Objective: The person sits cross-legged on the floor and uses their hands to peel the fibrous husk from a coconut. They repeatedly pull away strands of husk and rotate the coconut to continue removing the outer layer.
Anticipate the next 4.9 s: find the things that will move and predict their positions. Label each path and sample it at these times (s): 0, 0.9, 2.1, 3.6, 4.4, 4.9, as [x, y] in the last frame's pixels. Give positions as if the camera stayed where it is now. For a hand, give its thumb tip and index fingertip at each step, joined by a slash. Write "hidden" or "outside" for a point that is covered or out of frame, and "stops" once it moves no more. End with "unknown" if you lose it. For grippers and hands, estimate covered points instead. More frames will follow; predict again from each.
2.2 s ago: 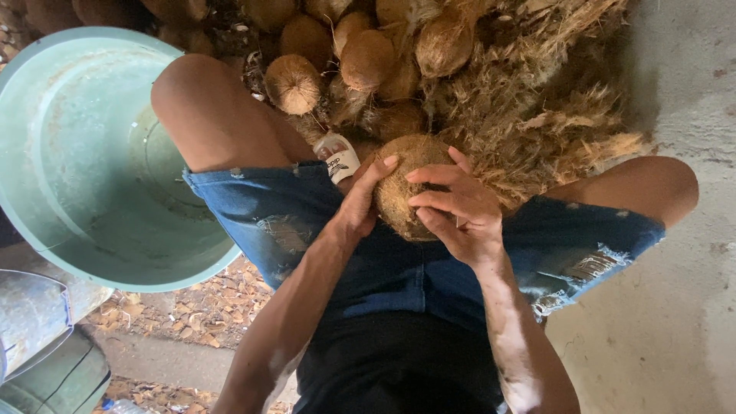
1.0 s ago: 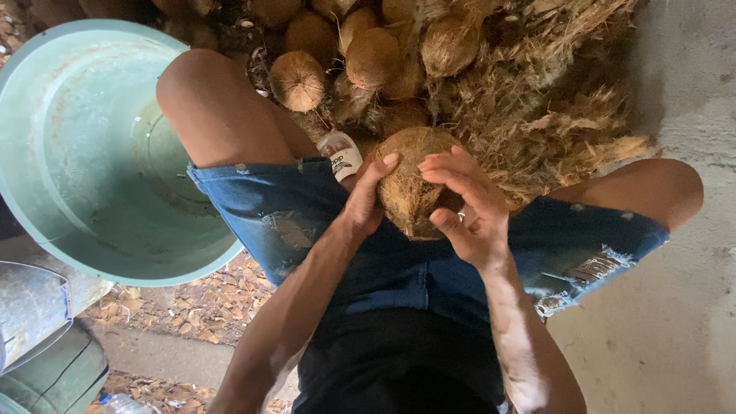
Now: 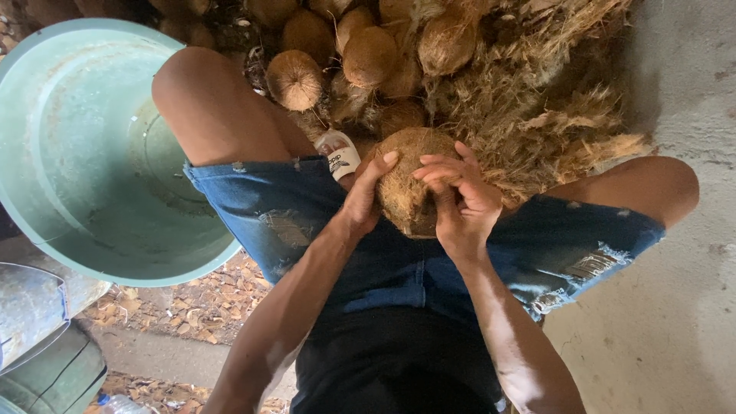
brown fibrous coconut: [419, 182] [417, 180] [395, 173] [424, 158] [442, 172] [423, 191]
small tuft of husk fibers: [438, 186] [479, 164] hidden hidden hidden hidden
left hand: [395, 147]/[404, 144] [384, 147]/[404, 147] [348, 145]/[365, 140] [376, 128]/[390, 118] [398, 135]/[436, 148] [384, 146]/[413, 156]
right hand: [429, 175]/[425, 182] [482, 164]/[464, 154] [468, 105]/[475, 106] [487, 122]/[452, 98] [495, 170]/[495, 126] [468, 214]/[480, 176]

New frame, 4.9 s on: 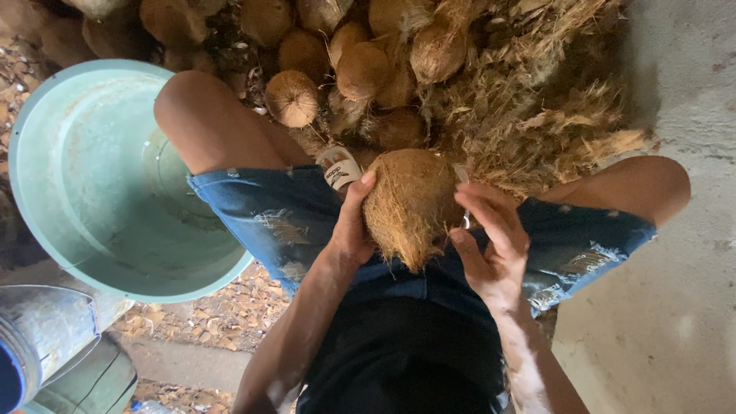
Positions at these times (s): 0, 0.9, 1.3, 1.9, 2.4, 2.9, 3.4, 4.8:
left hand: [371, 166]/[403, 170] [378, 164]/[405, 168] [376, 161]/[402, 163] [367, 162]/[401, 164] [368, 163]/[398, 161] [372, 167]/[402, 169] [381, 165]/[410, 175] [365, 167]/[417, 176]
right hand: [451, 230]/[460, 193] [425, 255]/[425, 248] [430, 244]/[429, 237] [444, 237]/[445, 230] [423, 256]/[430, 225] [421, 261]/[420, 259] [425, 244]/[426, 247] [419, 248]/[412, 246]

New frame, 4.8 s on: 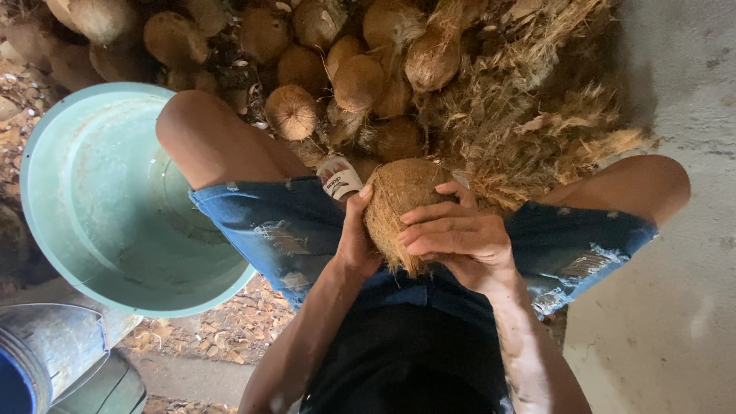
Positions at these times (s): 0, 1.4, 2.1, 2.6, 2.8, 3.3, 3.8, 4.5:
brown fibrous coconut: [414, 212] [425, 210] [415, 201] [418, 209] [418, 209] [424, 219] [424, 248] [414, 258]
long tuft of husk fibers: hidden [455, 220] [447, 208] [440, 198] [455, 180] [477, 137] [514, 69] [532, 58]
left hand: [362, 175]/[414, 183] [394, 174]/[418, 181] [378, 164]/[408, 166] [388, 165]/[419, 180] [385, 177]/[422, 187] [399, 175]/[419, 178] [387, 217]/[423, 197] [363, 226]/[410, 212]
right hand: [413, 254]/[407, 253] [485, 203]/[474, 222] [413, 247]/[400, 202] [422, 200]/[417, 203] [438, 183]/[431, 183] [470, 144]/[455, 161] [505, 80]/[498, 97] [516, 79]/[518, 91]

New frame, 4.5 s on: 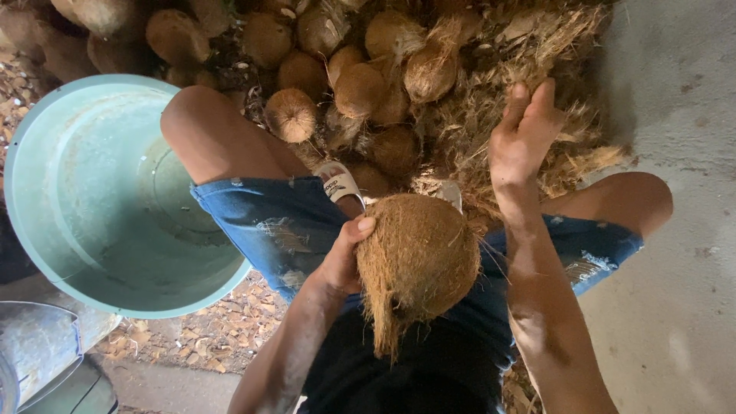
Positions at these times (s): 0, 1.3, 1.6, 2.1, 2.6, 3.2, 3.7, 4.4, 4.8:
brown fibrous coconut: [419, 256] [384, 261] [378, 253] [369, 248] [386, 250] [396, 235] [405, 258] [404, 244] [402, 226]
left hand: [371, 223]/[414, 213] [332, 212]/[374, 209] [321, 187]/[378, 195] [318, 191]/[363, 199] [339, 195]/[379, 198] [348, 196]/[373, 193] [355, 214]/[391, 216] [352, 217]/[391, 212] [354, 205]/[390, 206]
right hand: [517, 90]/[517, 101] [497, 122]/[509, 110] [479, 114]/[489, 109] [462, 125]/[464, 126] [454, 115]/[468, 113] [459, 157]/[407, 146] [470, 222]/[398, 200] [464, 198]/[415, 186] [454, 184]/[411, 169]

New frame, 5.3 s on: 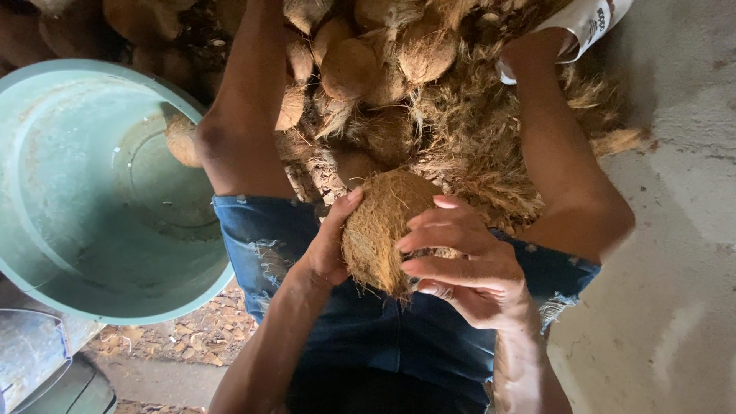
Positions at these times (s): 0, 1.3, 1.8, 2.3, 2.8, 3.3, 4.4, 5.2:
brown fibrous coconut: [397, 230] [403, 235] [396, 229] [391, 210] [390, 212] [384, 215] [389, 204] [392, 192]
small tuft of husk fibers: hidden hidden hidden hidden hidden hidden [421, 193] [470, 118]
left hand: [359, 179]/[397, 190] [373, 195]/[404, 203] [366, 194]/[394, 195] [366, 184]/[390, 181] [367, 185]/[390, 183] [354, 177]/[396, 176] [348, 172]/[382, 168] [352, 162]/[376, 165]
right hand: [416, 288]/[405, 272] [418, 260]/[419, 260] [397, 276]/[391, 271] [397, 231]/[394, 232] [407, 219]/[404, 220] [381, 257]/[372, 237] [448, 174]/[435, 183] [471, 116]/[473, 111]

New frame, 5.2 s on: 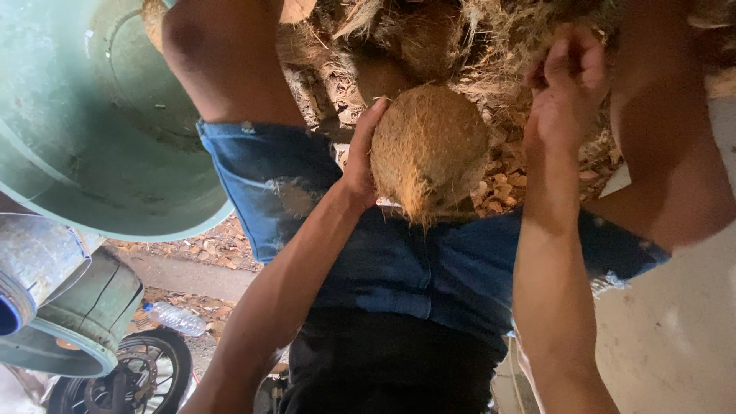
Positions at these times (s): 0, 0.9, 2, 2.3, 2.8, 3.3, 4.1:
brown fibrous coconut: [430, 147] [422, 159] [436, 166] [453, 163] [438, 176] [434, 186] [437, 189]
left hand: [383, 103]/[413, 107] [380, 112]/[413, 116] [404, 110]/[432, 117] [406, 134]/[431, 132] [402, 131]/[437, 124] [410, 121]/[436, 116] [415, 129]/[440, 126]
right hand: [559, 45]/[561, 35] [534, 6]/outside [512, 83]/[468, 84] [523, 139]/[485, 104] [478, 195]/[497, 141] [433, 267]/[432, 241] [442, 249]/[439, 240]

